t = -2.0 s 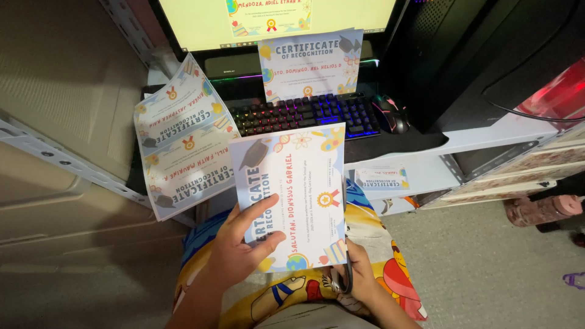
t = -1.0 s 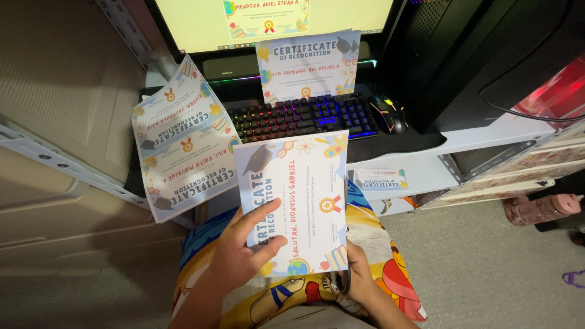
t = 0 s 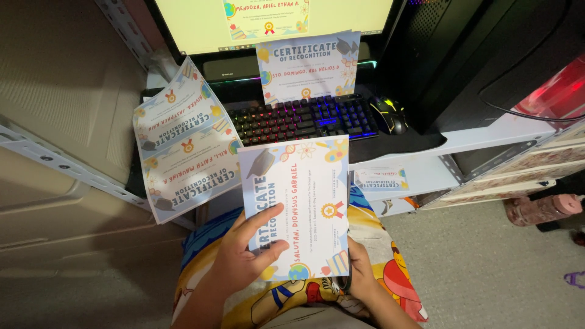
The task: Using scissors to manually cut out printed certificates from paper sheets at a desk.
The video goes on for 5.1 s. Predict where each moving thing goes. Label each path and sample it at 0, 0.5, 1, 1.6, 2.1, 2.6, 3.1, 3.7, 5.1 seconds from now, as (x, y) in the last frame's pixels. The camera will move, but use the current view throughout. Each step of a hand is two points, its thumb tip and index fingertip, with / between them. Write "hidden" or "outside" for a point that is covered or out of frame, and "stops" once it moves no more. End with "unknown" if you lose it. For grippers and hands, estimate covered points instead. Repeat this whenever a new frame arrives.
Salutan recognition certificate: (296, 207) (297, 208) (299, 211) (302, 217) (302, 217) (304, 220) (304, 220) (306, 224) (291, 222)
black-handled scissors: (346, 278) (347, 278) (350, 265) (351, 262) (351, 262) (352, 262) (352, 261) (355, 249) (390, 194)
left hand: (283, 245)/(280, 210) (283, 243)/(280, 208) (284, 246)/(283, 211) (285, 250)/(284, 214) (286, 251)/(285, 214) (286, 253)/(286, 216) (286, 252)/(287, 217) (288, 255)/(288, 219) (267, 233)/(279, 167)
right hand: (330, 255)/(321, 243) (325, 260)/(319, 239) (334, 252)/(323, 235) (333, 257)/(324, 230) (334, 250)/(324, 224) (334, 251)/(326, 224) (334, 243)/(325, 225) (342, 241)/(329, 224) (357, 212)/(366, 200)

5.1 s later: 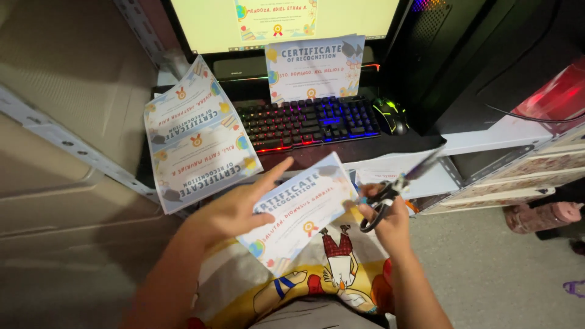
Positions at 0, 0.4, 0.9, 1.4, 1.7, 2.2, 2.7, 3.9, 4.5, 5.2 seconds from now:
Salutan recognition certificate: (297, 214) (309, 181) (287, 166) (248, 150) (252, 154) (256, 157) stops
black-handled scissors: (393, 190) (395, 186) (383, 186) (335, 232) (335, 224) stops
left hand: (274, 222)/(287, 160) (241, 201)/(246, 143) (240, 188)/(238, 200) (211, 185)/(213, 187) (216, 191)/(218, 199) (220, 195)/(220, 211) (219, 194)/(222, 199) stops
right hand: (361, 207)/(370, 196) (357, 202)/(369, 199) (352, 208)/(353, 210) (334, 257)/(327, 262) (332, 248)/(326, 258) stops

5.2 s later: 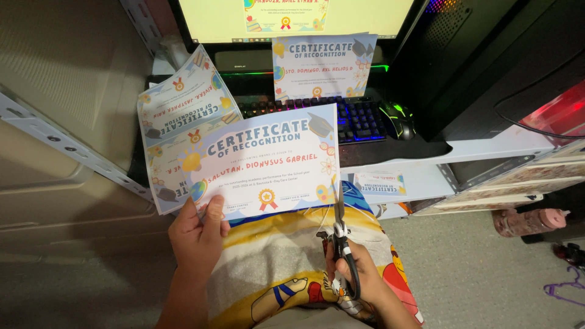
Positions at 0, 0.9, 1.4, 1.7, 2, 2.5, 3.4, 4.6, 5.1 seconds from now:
left hand: (218, 202)/(221, 204) (217, 204)/(221, 203) (218, 205)/(222, 208) (218, 204)/(221, 206) (219, 203)/(222, 205) (218, 205)/(223, 206) (219, 206)/(222, 214) (222, 208)/(225, 216) (222, 207)/(225, 218)

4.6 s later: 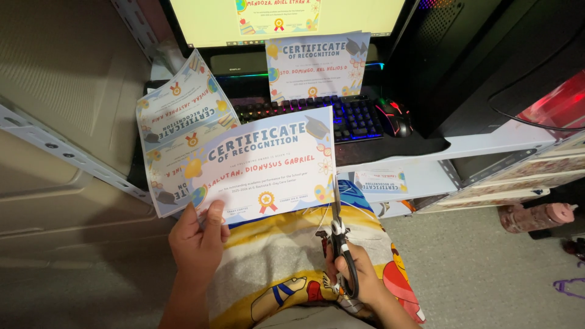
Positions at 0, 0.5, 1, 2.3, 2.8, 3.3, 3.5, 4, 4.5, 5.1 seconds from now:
Salutan recognition certificate: (260, 166) (259, 166) (259, 167) (270, 173) (275, 178) (275, 178) (273, 180) (274, 189) (259, 177) (253, 175)
left hand: (219, 210)/(222, 218) (219, 209)/(222, 220) (219, 211)/(222, 219) (224, 213)/(228, 206) (227, 217)/(231, 207) (228, 217)/(232, 212) (236, 221)/(210, 187) (240, 226)/(235, 202) (229, 221)/(216, 197) (225, 221)/(212, 198)
right hand: (338, 259)/(329, 265) (337, 259)/(331, 266) (337, 260)/(333, 267) (338, 257)/(334, 267) (338, 254)/(333, 264) (337, 254)/(335, 264) (336, 257)/(333, 266) (335, 261)/(334, 272) (333, 266)/(328, 273) (337, 269)/(331, 278)

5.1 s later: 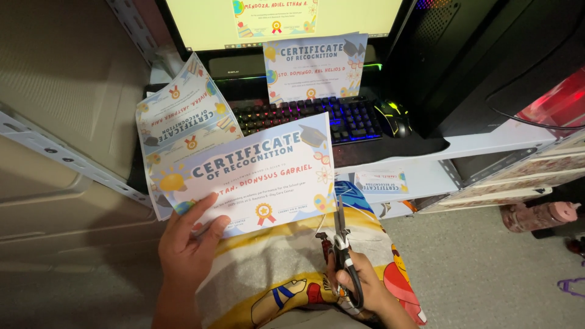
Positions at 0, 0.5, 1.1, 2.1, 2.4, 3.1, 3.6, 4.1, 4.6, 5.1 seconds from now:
Salutan recognition certificate: (251, 177) (253, 177) (255, 180) (270, 194) (269, 195) (270, 195) (273, 200) (277, 204) (280, 206) (283, 212)
black-handled scissors: (342, 241) (341, 241) (338, 239) (343, 240) (343, 240) (342, 239) (346, 241) (351, 243) (353, 246) (356, 255)
left hand: (223, 223)/(211, 201) (224, 223)/(213, 202) (224, 228)/(213, 205) (234, 236)/(228, 213) (234, 237)/(227, 213) (235, 237)/(229, 214) (237, 241)/(231, 218) (239, 243)/(235, 220) (242, 246)/(238, 223) (244, 248)/(243, 225)
right hand: (336, 271)/(331, 280) (338, 269)/(332, 279) (334, 269)/(336, 276) (339, 261)/(329, 264) (339, 261)/(331, 264) (337, 259)/(332, 267) (340, 259)/(331, 261) (339, 258)/(330, 262) (341, 256)/(332, 259) (342, 255)/(330, 255)

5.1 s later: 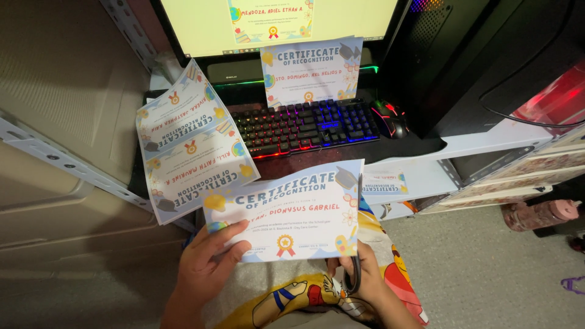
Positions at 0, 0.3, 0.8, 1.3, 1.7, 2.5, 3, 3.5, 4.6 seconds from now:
Salutan recognition certificate: (282, 213) (283, 213) (284, 214) (286, 217) (288, 219) (266, 193) (259, 190) (263, 192) (247, 181)
black-handled scissors: (356, 255) (357, 255) (356, 260) (358, 262) (358, 265) (355, 216) (344, 235) (342, 238) (340, 241)
left hand: (244, 249)/(243, 227) (245, 249)/(244, 227) (245, 250)/(245, 227) (247, 251)/(248, 230) (248, 253)/(250, 230) (234, 234)/(226, 214) (230, 233)/(219, 211) (231, 235)/(223, 214) (223, 230)/(208, 209)
right hand: (342, 255)/(330, 255) (344, 254)/(329, 248) (344, 255)/(331, 255) (347, 258)/(330, 248) (350, 260)/(333, 259) (345, 237)/(336, 255) (339, 260)/(332, 269) (339, 267)/(330, 270) (343, 272)/(333, 278)

